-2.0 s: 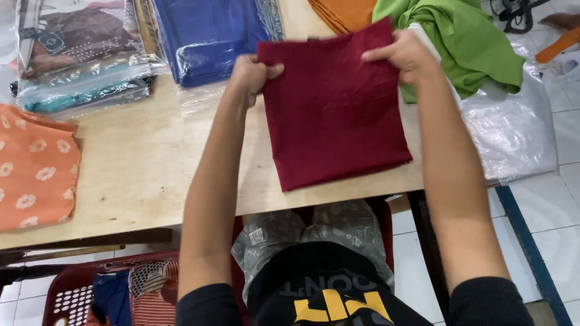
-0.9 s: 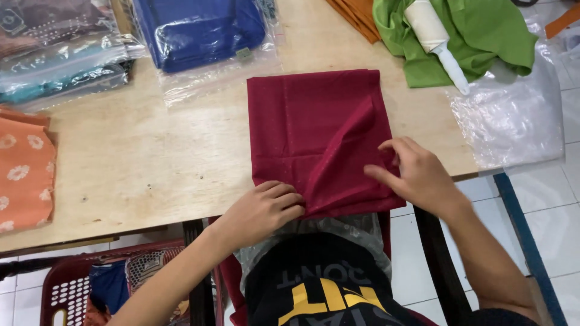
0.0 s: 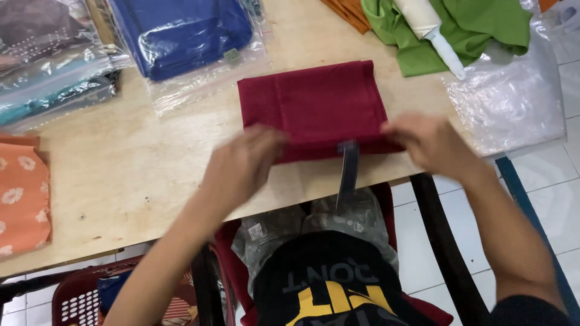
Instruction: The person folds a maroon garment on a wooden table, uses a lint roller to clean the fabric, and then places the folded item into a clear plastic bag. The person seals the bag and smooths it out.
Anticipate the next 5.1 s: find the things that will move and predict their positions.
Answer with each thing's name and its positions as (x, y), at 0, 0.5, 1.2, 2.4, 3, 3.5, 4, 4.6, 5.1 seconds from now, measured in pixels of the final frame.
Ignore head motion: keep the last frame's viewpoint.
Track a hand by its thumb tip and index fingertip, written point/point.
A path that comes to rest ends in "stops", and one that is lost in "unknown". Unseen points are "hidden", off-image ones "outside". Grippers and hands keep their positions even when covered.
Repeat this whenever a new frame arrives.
maroon garment with tag: (314, 112) (312, 97) (307, 88) (291, 90) stops
white lint roller: (429, 30) (429, 30) (429, 30) (416, 18) (353, 103) (323, 109) (318, 139) (344, 122) (272, 115)
left hand: (274, 148)/(286, 141) (258, 68)/(241, 58) (263, 116)/(237, 84) (286, 153)/(277, 103) (288, 161)/(274, 103) (287, 160)/(272, 101) (287, 161)/(271, 101) (267, 93)/(272, 63) (367, 117)/(374, 88)
right hand: (393, 136)/(380, 133) (347, 68)/(341, 64) (308, 107)/(315, 71) (425, 53)/(441, 67) (367, 146)/(390, 146) (343, 150)/(365, 150) (338, 181)/(359, 174) (369, 167)/(379, 163) (319, 196)/(317, 173)

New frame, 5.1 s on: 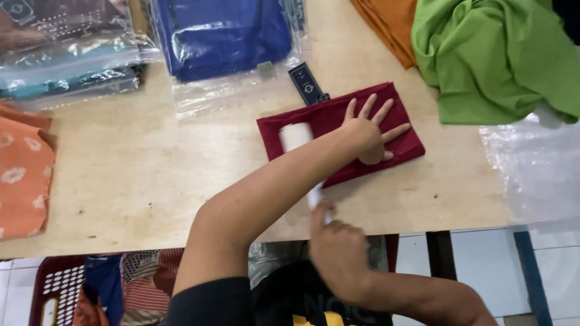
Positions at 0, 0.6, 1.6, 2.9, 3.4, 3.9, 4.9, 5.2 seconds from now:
maroon garment with tag: (333, 125) (333, 125) (333, 125) (375, 191) (350, 169) stops
white lint roller: (299, 145) (291, 143) (313, 214) (525, 130) (525, 130) (502, 119) (430, 155) (334, 199)
left hand: (395, 156)/(407, 126) (390, 153)/(406, 124) (399, 149)/(406, 121) (268, 184)/(284, 163) (267, 133)/(280, 129) (288, 193)/(281, 148) (300, 211)/(279, 148) (297, 206)/(278, 148)
right hand: (329, 230)/(331, 205) (307, 214)/(312, 214) (332, 249)/(344, 231) (450, 151)/(440, 143) (401, 117)/(388, 108) (492, 154)/(512, 162) (416, 190)/(432, 202) (336, 239)/(355, 234)

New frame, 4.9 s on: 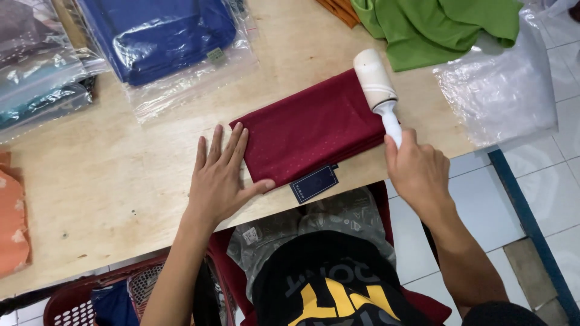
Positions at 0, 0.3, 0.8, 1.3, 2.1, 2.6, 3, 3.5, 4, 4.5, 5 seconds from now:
white lint roller: (381, 97) (302, 159) (335, 125) (394, 93) (368, 123) (302, 146) (243, 176) (251, 159) (276, 148) (425, 108) (428, 39)
left hand: (280, 184)/(248, 131) (277, 181)/(247, 131) (277, 181)/(247, 131) (278, 182)/(247, 132) (252, 144)/(249, 122) (403, 137)/(378, 87) (396, 131)/(379, 85) (391, 138)/(376, 86) (394, 138)/(376, 89) (332, 91)/(317, 51) (278, 172)/(271, 128)
right hand: (385, 140)/(403, 148) (322, 203)/(339, 195) (348, 180)/(370, 177) (393, 135)/(412, 146) (382, 172)/(394, 173) (335, 210)/(331, 214) (292, 232)/(288, 234) (287, 227)/(285, 223) (307, 216)/(304, 209) (481, 154)/(469, 124) (440, 75)/(448, 58)

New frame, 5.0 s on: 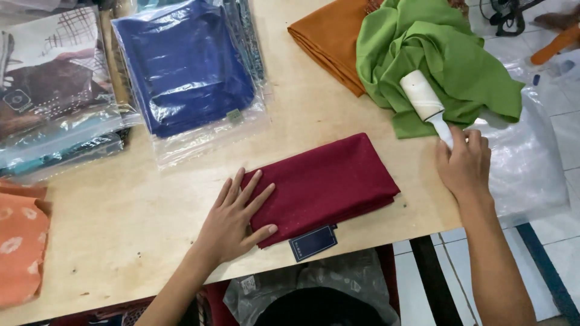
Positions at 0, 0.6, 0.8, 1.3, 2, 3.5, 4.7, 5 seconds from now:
maroon garment with tag: (321, 188) (321, 188) (321, 188) (305, 190) (293, 158) (286, 205) (261, 205) (266, 206)
left hand: (276, 227)/(274, 184) (279, 249)/(280, 213) (276, 251)/(275, 214) (263, 239)/(273, 223) (264, 178)/(255, 153) (232, 177)/(247, 169) (232, 156)/(223, 180) (231, 156)/(218, 180)
right hand: (442, 143)/(450, 127) (327, 212)/(321, 179) (306, 228)/(295, 191) (347, 224)/(341, 180) (283, 100)/(294, 103) (296, 147)/(283, 143) (272, 264)/(236, 237) (369, 211)/(377, 182)

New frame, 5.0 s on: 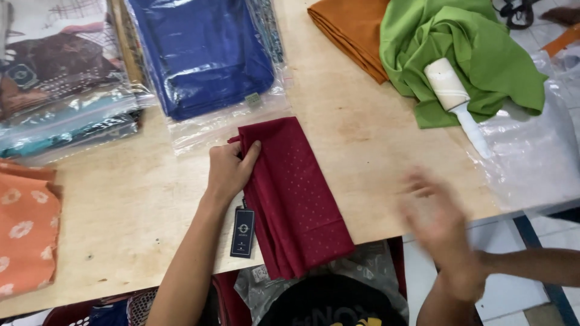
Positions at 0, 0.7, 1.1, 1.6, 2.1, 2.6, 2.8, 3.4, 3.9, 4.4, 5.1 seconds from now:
white lint roller: (456, 103) (461, 91) (435, 100) stops
clear plastic zip bag: hidden hidden (539, 166) (514, 158) (406, 155) (274, 63) (271, 63) (260, 71) (265, 75) (245, 77) (241, 72)
left hand: (256, 143)/(242, 167) (259, 145)/(249, 166) (259, 145)/(245, 168) (259, 142)/(248, 162) (261, 139)/(259, 160) (260, 136)/(253, 156) (259, 136)/(253, 154) (260, 130)/(249, 161) (253, 135)/(234, 161) (240, 131)/(232, 158) (253, 126)/(254, 155)
right hand: (403, 203)/(414, 173) (457, 119)/(465, 121) (512, 117)/(531, 113) (530, 156)/(529, 155) (512, 190)/(490, 180) (287, 134)/(289, 109) (284, 137)/(280, 122) (263, 133)/(268, 130) (279, 85)/(272, 87) (261, 90)/(254, 92) (296, 152)/(318, 153)

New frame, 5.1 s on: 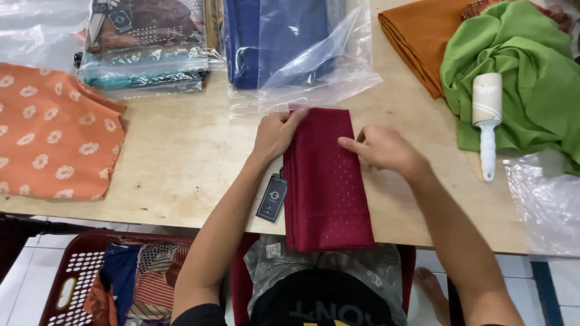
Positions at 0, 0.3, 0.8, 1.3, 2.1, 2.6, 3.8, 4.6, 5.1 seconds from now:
maroon garment with tag: (326, 179) (326, 187) (340, 190) (370, 160) (446, 158) (358, 186) (349, 113) (343, 115) (348, 118)
clear plastic zip bag: (315, 56) (315, 56) (315, 56) (315, 56) (324, 74) (315, 71) (355, 107) (352, 109) (361, 111)
left hand: (305, 108)/(297, 137) (323, 134)/(309, 140) (326, 164)/(350, 133) (373, 181)/(386, 134) (306, 92)/(301, 94) (344, 113)/(349, 95) (382, 170)/(413, 156) (347, 189)/(368, 144) (323, 189)/(344, 157)
right hand: (340, 142)/(358, 149) (324, 156)/(341, 132) (352, 162)/(347, 140) (351, 190)/(374, 145) (474, 150)/(475, 150) (340, 146)/(348, 130) (349, 71)/(354, 48) (361, 58)/(326, 67) (365, 101)/(363, 75)

